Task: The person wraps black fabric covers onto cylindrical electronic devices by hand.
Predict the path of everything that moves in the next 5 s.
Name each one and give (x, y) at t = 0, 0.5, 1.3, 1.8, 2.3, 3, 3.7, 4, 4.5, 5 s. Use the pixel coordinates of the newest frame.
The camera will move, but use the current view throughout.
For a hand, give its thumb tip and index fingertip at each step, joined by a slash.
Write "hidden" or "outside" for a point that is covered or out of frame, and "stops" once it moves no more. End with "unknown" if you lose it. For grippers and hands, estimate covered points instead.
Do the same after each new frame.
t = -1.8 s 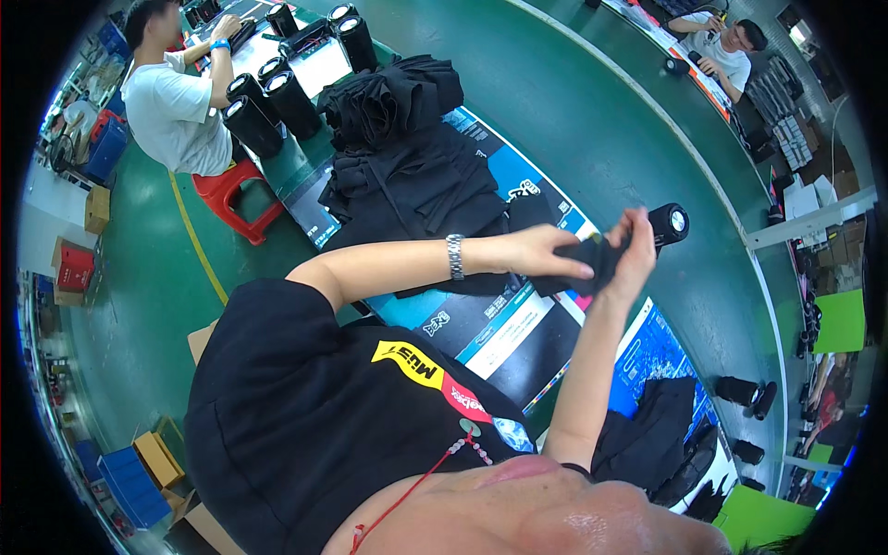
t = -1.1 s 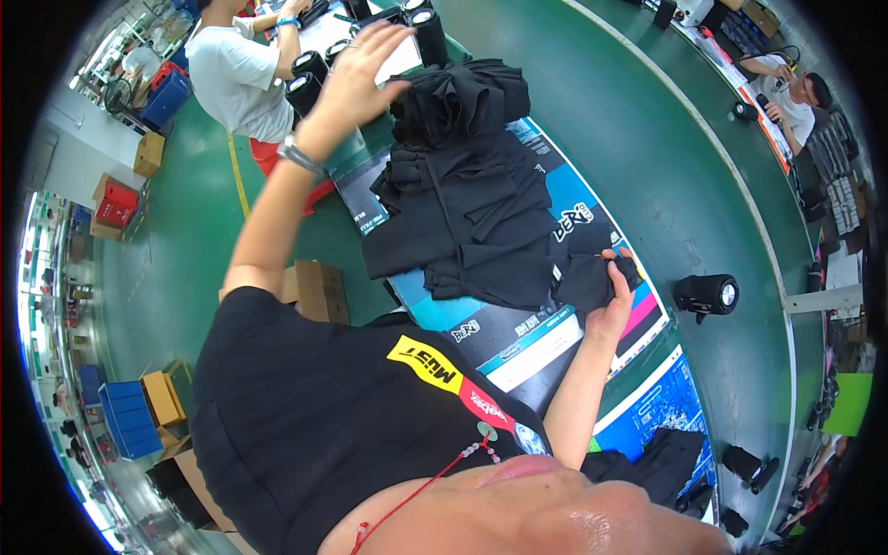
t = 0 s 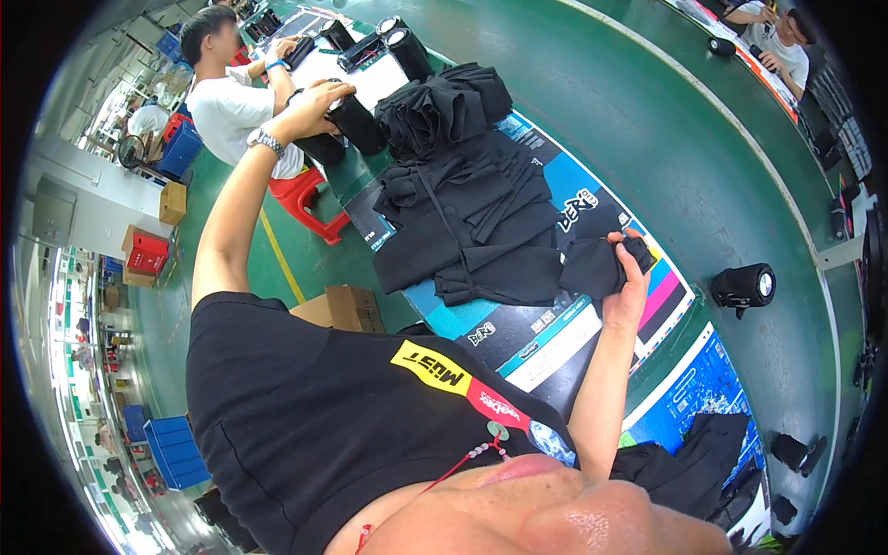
black cylindrical speaker: (357, 122) (354, 116) (625, 118) (650, 154) (660, 164) (660, 164) (660, 164) (660, 164) (660, 164) (724, 221)
bunch of black fabric covers: (599, 266) (598, 264) (595, 264) (633, 293) (686, 340) (620, 298) (668, 309) (689, 250) (711, 264) (704, 281)
black fabric cover: (597, 222) (597, 222) (597, 222) (597, 222) (610, 269) (673, 255) (657, 247) (691, 194) (707, 209) (711, 223)
left hand: (332, 128)/(356, 88) (335, 121)/(348, 80) (637, 113)/(603, 78) (664, 157)/(643, 102) (594, 263)/(607, 256) (666, 229)/(667, 218) (654, 220)/(660, 225) (689, 170)/(690, 166) (701, 175)/(697, 186) (722, 198)/(720, 214)
right hand: (622, 245)/(627, 229) (622, 244)/(628, 228) (621, 243)/(627, 228) (684, 255)/(669, 256) (741, 306)/(735, 313) (675, 253)/(678, 238) (696, 262)/(701, 258) (729, 207)/(736, 208) (730, 208)/(727, 210) (727, 232)/(725, 239)

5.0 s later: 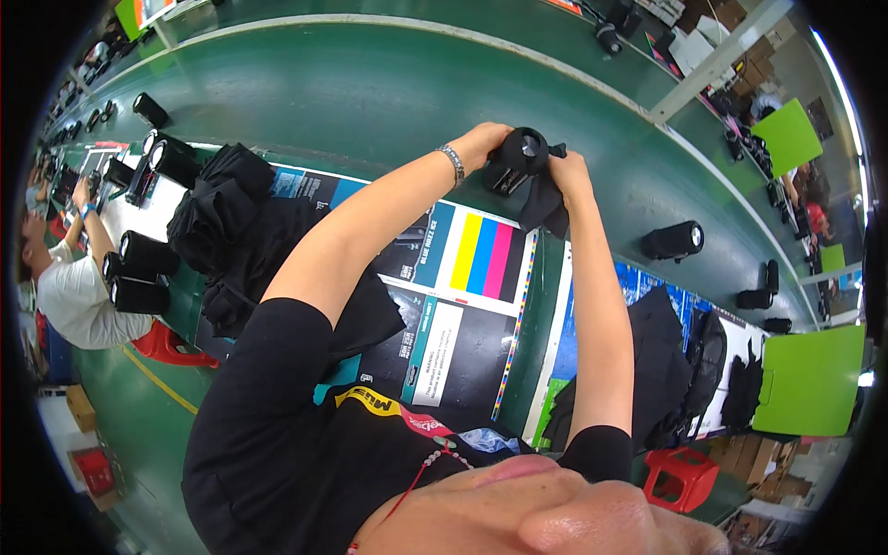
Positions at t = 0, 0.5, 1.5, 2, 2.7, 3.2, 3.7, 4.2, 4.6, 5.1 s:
black cylindrical speaker: (516, 161) (537, 170) (506, 156) (491, 155) (507, 166) (520, 171) (535, 177) (612, 227) stops
bunch of black fabric covers: (544, 205) (534, 227) (500, 218) (491, 231) (512, 230) (555, 186) (559, 163) (617, 211) (451, 213) (440, 247)
black fabric cover: (523, 151) (513, 178) (506, 138) (487, 133) (515, 148) (528, 155) (534, 182) (609, 229) stops
left hand: (520, 125)/(526, 140) (513, 152)/(506, 148) (473, 143)/(467, 132) (500, 94)/(494, 83) (522, 136)/(519, 132) (513, 92)/(530, 110) (516, 134)/(532, 154) (450, 110)/(450, 109) (448, 222)/(438, 206) (264, 197)/(249, 183)
right hand: (542, 151)/(544, 158) (543, 187)/(545, 183) (508, 149)/(521, 139) (469, 174)/(501, 145) (498, 171)/(519, 156) (562, 120)/(564, 127) (544, 146)/(543, 157) (669, 187)/(652, 189) (458, 177)/(463, 174) (446, 207)/(446, 200)

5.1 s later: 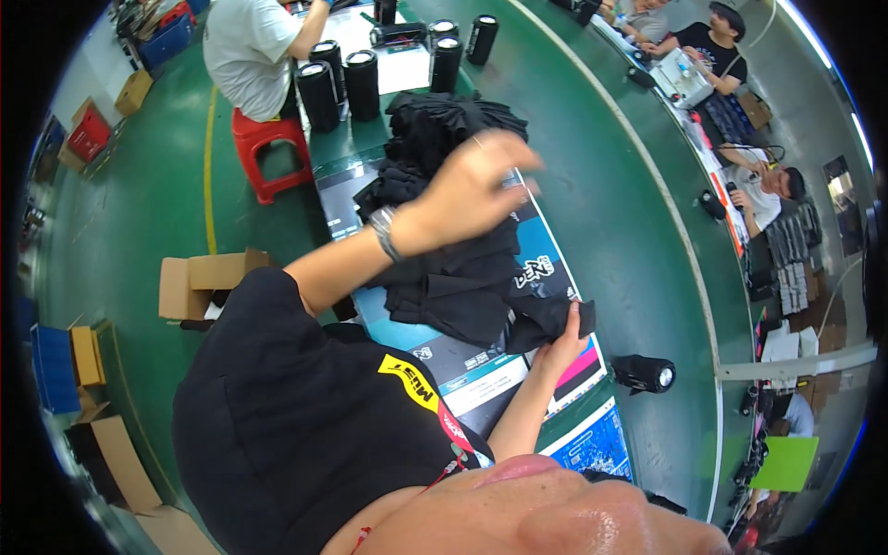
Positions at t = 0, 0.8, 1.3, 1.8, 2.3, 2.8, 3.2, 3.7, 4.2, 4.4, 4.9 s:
black cylindrical speaker: (318, 96) (321, 109) (577, 187) (619, 247) (621, 260) (643, 298) stops
bunch of black fabric covers: (544, 322) (536, 315) (532, 313) (533, 311) (540, 319) (548, 320) (541, 314) (538, 328) (588, 360) (607, 340) (624, 341)
black fabric cover: hidden hidden hidden hidden hidden hidden hidden (553, 304) (603, 314) (629, 305) (654, 310)
left hand: (532, 185)/(534, 165) (326, 105)/(304, 84) (574, 172)/(571, 116) (628, 250)/(622, 208) (629, 267)/(626, 215) (607, 277)/(604, 250) (570, 289)/(570, 292) (575, 274)/(579, 291) (605, 287)/(605, 294) (639, 281)/(639, 279) (652, 288)/(649, 294)
right hand: (576, 303)/(577, 299) (569, 301)/(571, 296) (565, 297)/(565, 294) (561, 295)/(562, 292) (582, 302)/(577, 295) (598, 307)/(587, 300) (585, 301)/(583, 291) (573, 315)/(577, 296) (627, 330)/(631, 324) (654, 323)/(655, 321) (665, 324)/(665, 322)

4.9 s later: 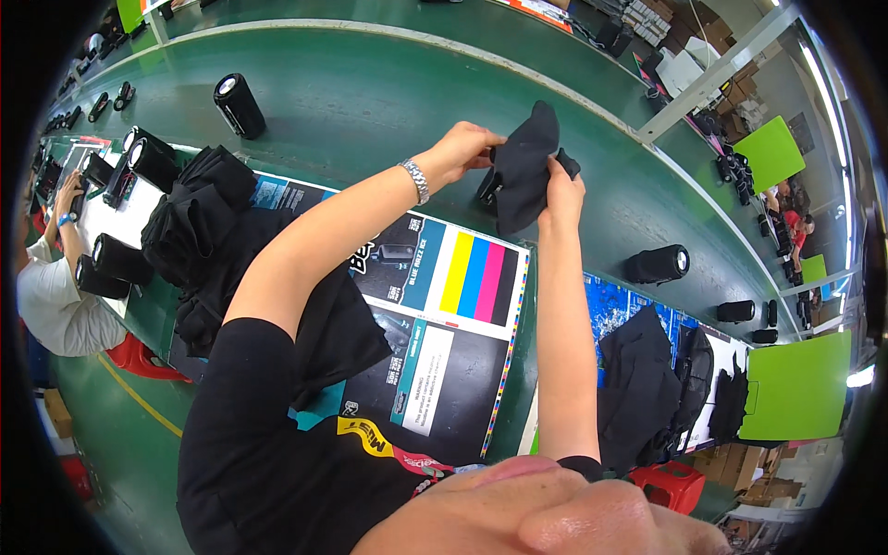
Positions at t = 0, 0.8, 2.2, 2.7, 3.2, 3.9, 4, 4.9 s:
black cylindrical speaker: (493, 187) (533, 197) (554, 189) (531, 175) (510, 177) (530, 187) (533, 184) (560, 206)
bunch of black fabric covers: (524, 205) (540, 249) (528, 298) (558, 260) (533, 234) (564, 256) (584, 262) (538, 243)
black fabric cover: (524, 153) (538, 188) (551, 183) (531, 170) (510, 171) (548, 168) (545, 166) (558, 211)
left hand: (502, 137)/(505, 144) (539, 164)/(539, 175) (523, 118)/(576, 144) (445, 135)/(470, 148) (523, 142)/(513, 145) (541, 152)/(547, 142) (536, 131)/(540, 124) (547, 159)/(558, 180)
right hand: (548, 155)/(547, 152) (558, 193)/(559, 187) (547, 224)/(531, 220) (541, 189)/(568, 169) (515, 176)/(547, 159) (536, 213)/(560, 187) (561, 218)/(568, 203) (571, 184)/(564, 182)

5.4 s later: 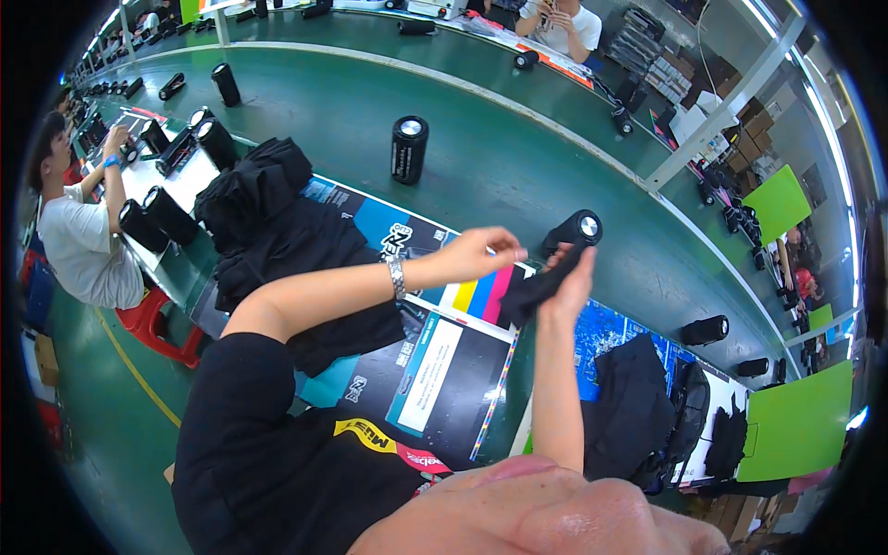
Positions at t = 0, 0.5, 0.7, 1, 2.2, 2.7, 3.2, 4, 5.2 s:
black cylindrical speaker: (408, 148) (408, 148) (408, 148) (408, 148) (408, 148) (408, 148) (461, 170) (519, 196) (537, 215)
bunch of black fabric covers: (538, 289) (469, 268) (465, 272) (466, 274) (502, 208) (498, 195) (501, 221) (527, 242) hidden
black fabric cover: hidden hidden hidden hidden (471, 168) (479, 159) (492, 184) (517, 203) (522, 222)
left hand: (517, 254)/(512, 246) (461, 240)/(465, 241) (455, 231)/(466, 241) (458, 233)/(466, 239) (454, 141)/(464, 135) (468, 142)/(473, 140) (476, 166)/(481, 173) (514, 176)/(512, 191) (514, 200)/(519, 196)
right hand: (594, 245)/(565, 242) (477, 252)/(477, 246) (477, 261)/(477, 247) (493, 267)/(490, 249) (508, 162)/(507, 161) (509, 154)/(508, 158) (514, 173)/(507, 181) (535, 199)/(534, 196) (545, 230)/(540, 227)

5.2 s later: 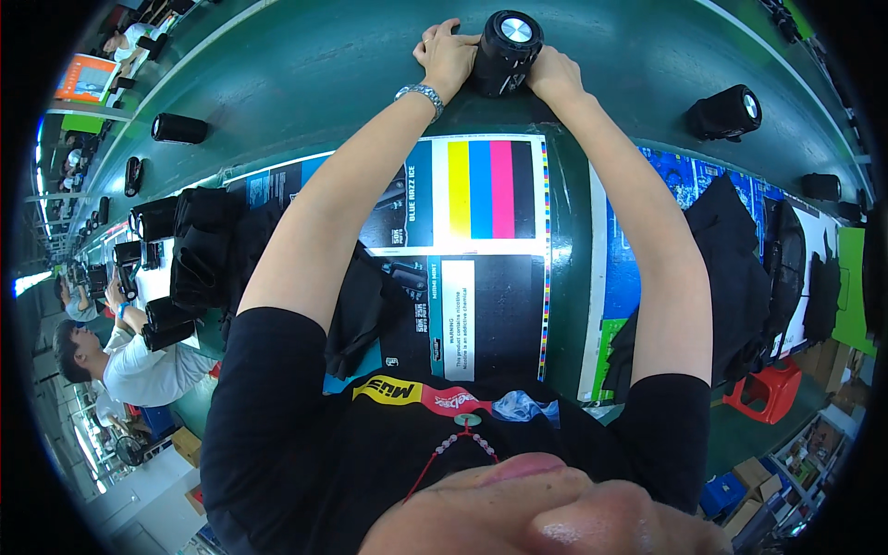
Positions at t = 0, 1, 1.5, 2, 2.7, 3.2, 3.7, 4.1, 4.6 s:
black cylindrical speaker: (505, 54) (443, 50) (430, 84) (454, 87) (479, 74) (509, 74) (473, 129) stops
bunch of black fabric covers: hidden (476, 119) (486, 147) (516, 128) hidden hidden (542, 150) (402, 145) (423, 136)
black fabric cover: (501, 64) (423, 19) (410, 68) (447, 63) (476, 51) (507, 82) (471, 135) stops
left hand: (476, 43)/(479, 35) (369, 38)/(380, 33) (439, 24)/(431, 45) (469, 40)/(458, 35) outside/(486, 4) (466, 26)/(498, 44) (414, 102)/(435, 103) (383, 132)/(388, 134) (385, 138)/(422, 142)
right hand: (532, 63)/(526, 61) (434, 61)/(460, 26) (433, 88)/(467, 46) (451, 75)/(480, 50) outside/(483, 8) (525, 37)/(514, 39) (565, 63)/(535, 71) (438, 118)/(416, 116) (456, 122)/(440, 119)

